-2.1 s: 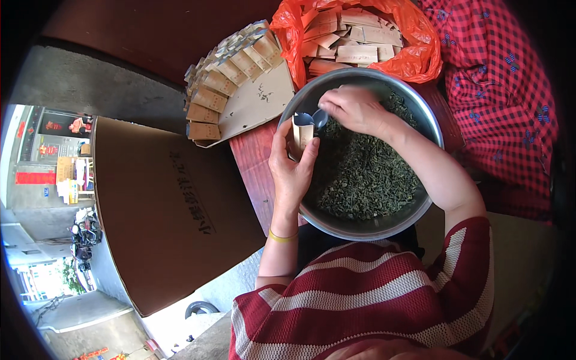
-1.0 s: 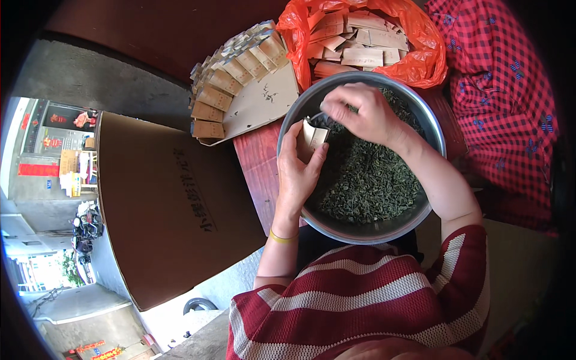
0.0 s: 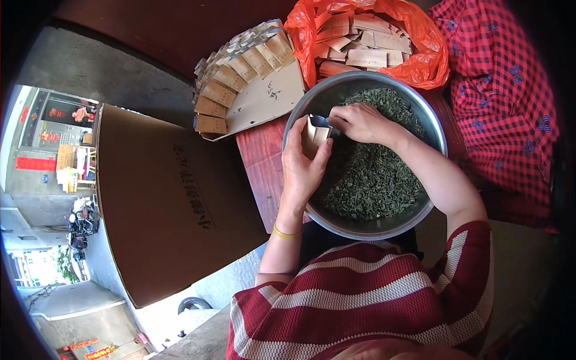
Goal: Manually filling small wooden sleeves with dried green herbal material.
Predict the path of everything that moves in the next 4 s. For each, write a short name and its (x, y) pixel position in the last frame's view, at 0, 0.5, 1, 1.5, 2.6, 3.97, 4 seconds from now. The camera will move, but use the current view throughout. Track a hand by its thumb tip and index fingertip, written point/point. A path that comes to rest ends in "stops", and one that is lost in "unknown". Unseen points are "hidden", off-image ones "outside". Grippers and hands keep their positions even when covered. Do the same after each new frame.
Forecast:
small kraft paper sleeve: (316, 134) (319, 133) (311, 133) (298, 130) (302, 130) (335, 146) (334, 145)
clear plastic spoon: (332, 129) (340, 97) (337, 99) hidden hidden (377, 91) (377, 91)
left hand: (329, 142)/(307, 118) (330, 143)/(308, 119) (325, 140)/(303, 119) (310, 133)/(290, 118) (313, 132)/(294, 116) (346, 155)/(339, 142) (347, 156)/(340, 142)
right hand: (331, 119)/(338, 121) (355, 72)/(351, 81) (341, 92)/(348, 89) (337, 165)/(342, 160) (340, 119)/(347, 119) (343, 152)/(341, 141) (343, 153)/(341, 142)

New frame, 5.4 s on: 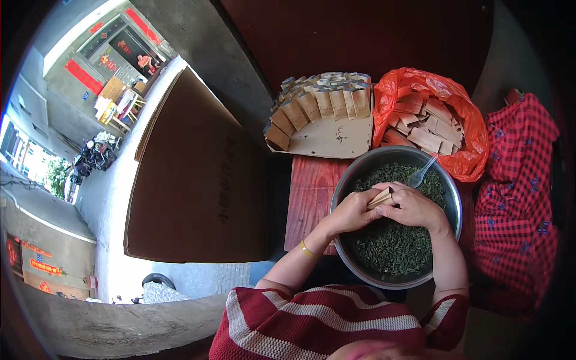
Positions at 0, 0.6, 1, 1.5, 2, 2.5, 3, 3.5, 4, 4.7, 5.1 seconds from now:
small kraft paper sleeve: (381, 199) (374, 194) (373, 196) (380, 207) (377, 199) (378, 194) (294, 113) (282, 120) (282, 124) hidden hidden
left hand: (385, 210)/(384, 195) (385, 202)/(380, 197) (381, 204)/(380, 202) (382, 205)/(379, 207) (378, 197)/(381, 189) (374, 182)/(379, 179) (293, 109)/(294, 113) (277, 114)/(274, 113) (273, 117)/(267, 112) (374, 167)/(371, 151) (376, 160)/(376, 148)
right hand: (380, 210)/(378, 205) (383, 195)/(386, 193) (379, 198)/(383, 193) (382, 194)/(390, 190) (384, 188)/(385, 178) (391, 180)/(390, 170) (394, 184)/(389, 163) (390, 187)/(387, 170) (387, 189)/(383, 174) (368, 259)/(362, 249) (375, 242)/(365, 233)

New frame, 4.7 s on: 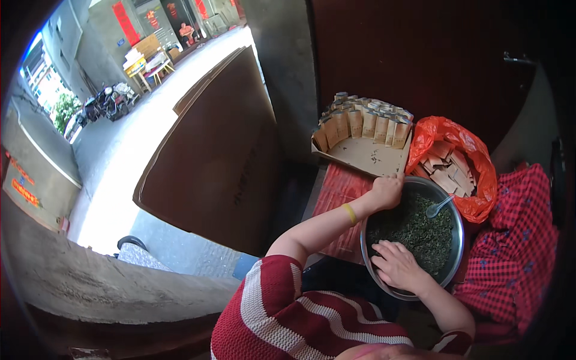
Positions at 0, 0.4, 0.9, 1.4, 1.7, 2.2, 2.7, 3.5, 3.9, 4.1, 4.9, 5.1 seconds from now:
steel bowl of dried green leaves: (412, 238) (415, 236) (408, 240) (402, 241) (405, 238) (402, 241) (396, 243) (394, 238) (391, 237) stops
left hand: (398, 193)/(399, 178) (401, 187)/(403, 178) (393, 187)/(395, 179) (394, 261)/(403, 252) (394, 291)/(414, 287) (402, 276)/(405, 275) (398, 229)/(410, 222) (389, 259)/(395, 258) (400, 214)/(411, 211) (402, 283)/(414, 279) (407, 237)/(416, 232) (407, 218)/(414, 211)
right hand: (379, 271)/(376, 260) (383, 259)/(378, 248) (423, 228)/(422, 210) (434, 268)/(437, 264) (449, 260)/(461, 246) (441, 269)/(448, 248) (437, 268)/(446, 247) (437, 265)/(444, 246) (436, 262)/(443, 241) (438, 266)/(445, 246) (436, 266)/(443, 245) (442, 261)/(452, 243)

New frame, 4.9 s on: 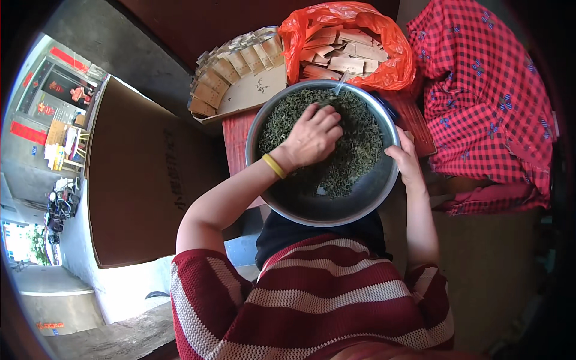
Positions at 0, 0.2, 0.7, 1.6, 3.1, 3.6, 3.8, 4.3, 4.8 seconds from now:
bunch of flat kraft paper sleeves: hidden hidden hidden hidden (360, 29) (327, 177) stops
small kraft paper sleeve: hidden hidden hidden hidden hidden (328, 156) (328, 156) (313, 129) (308, 71)
left hand: (332, 141)/(337, 131) (316, 123)/(318, 112) (308, 106)/(294, 89) unknown
right hand: (389, 151)/(385, 125) (393, 143)/(394, 119) (331, 65)/(324, 38) (331, 50)/(320, 43) (370, 52)/(372, 56) (344, 150)/(332, 131) (326, 140)/(321, 136) (319, 116)/(315, 112) (333, 63)/(329, 64)

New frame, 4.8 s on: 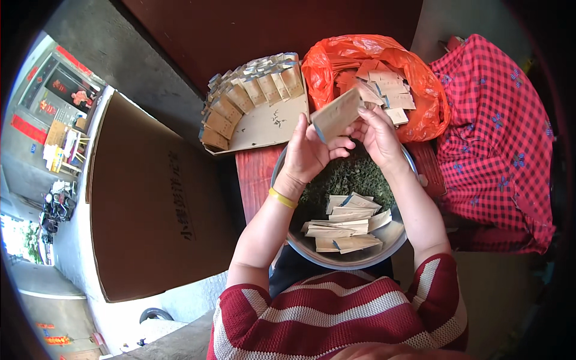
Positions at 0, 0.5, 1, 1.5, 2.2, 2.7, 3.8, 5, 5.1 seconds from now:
clear plastic spoon: (366, 129) (366, 129) hidden hidden hidden hidden hidden (351, 128) (347, 129)
small kraft paper sleeve: (337, 115) (320, 143) (318, 133) (340, 135) (352, 139) (352, 142) (343, 135) (336, 139) (335, 138)
left hand: (301, 112)/(343, 114) (350, 146)/(324, 108) (350, 149)/(319, 114) (360, 158)/(334, 120) (367, 158)/(346, 126) (367, 156)/(349, 129) (349, 144)/(337, 125) (346, 147)/(333, 126) (345, 146)/(331, 125)
right hand: (363, 108)/(357, 108) (341, 129)/(331, 134) (333, 140)/(331, 147) (355, 128)/(348, 120) (360, 126)/(355, 123) (358, 128)/(358, 130) (367, 116)/(367, 117) (364, 116)/(363, 119) (357, 124)/(359, 123)

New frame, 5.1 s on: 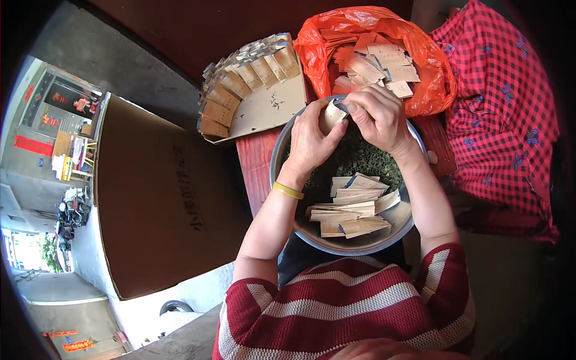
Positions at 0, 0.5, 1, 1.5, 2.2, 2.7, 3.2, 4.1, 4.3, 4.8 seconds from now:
clear plastic spoon: (342, 105) (342, 98) (363, 98) (344, 98) (361, 104) (335, 106) (338, 100) hidden hidden hidden
small kraft paper sleeve: (332, 116) (327, 112) (329, 113) (329, 113) (326, 112) (327, 118) (326, 116) (330, 114) (333, 114) (348, 117)
left hand: (344, 123)/(328, 102) (339, 118)/(323, 102) (340, 119)/(323, 102) (342, 120)/(326, 102) (337, 117)/(320, 101) (341, 122)/(322, 98) (331, 123)/(317, 89) (336, 124)/(315, 84) (338, 127)/(324, 90) (350, 128)/(343, 97)
right hand: (353, 98)/(355, 98) (356, 96)/(360, 97) (380, 72)/(374, 82) (360, 91)/(361, 89) (371, 81)/(369, 90) (350, 101)/(350, 99) (362, 94)/(362, 92) (340, 117)/(344, 109) (349, 110)/(349, 102) (346, 130)/(350, 119)

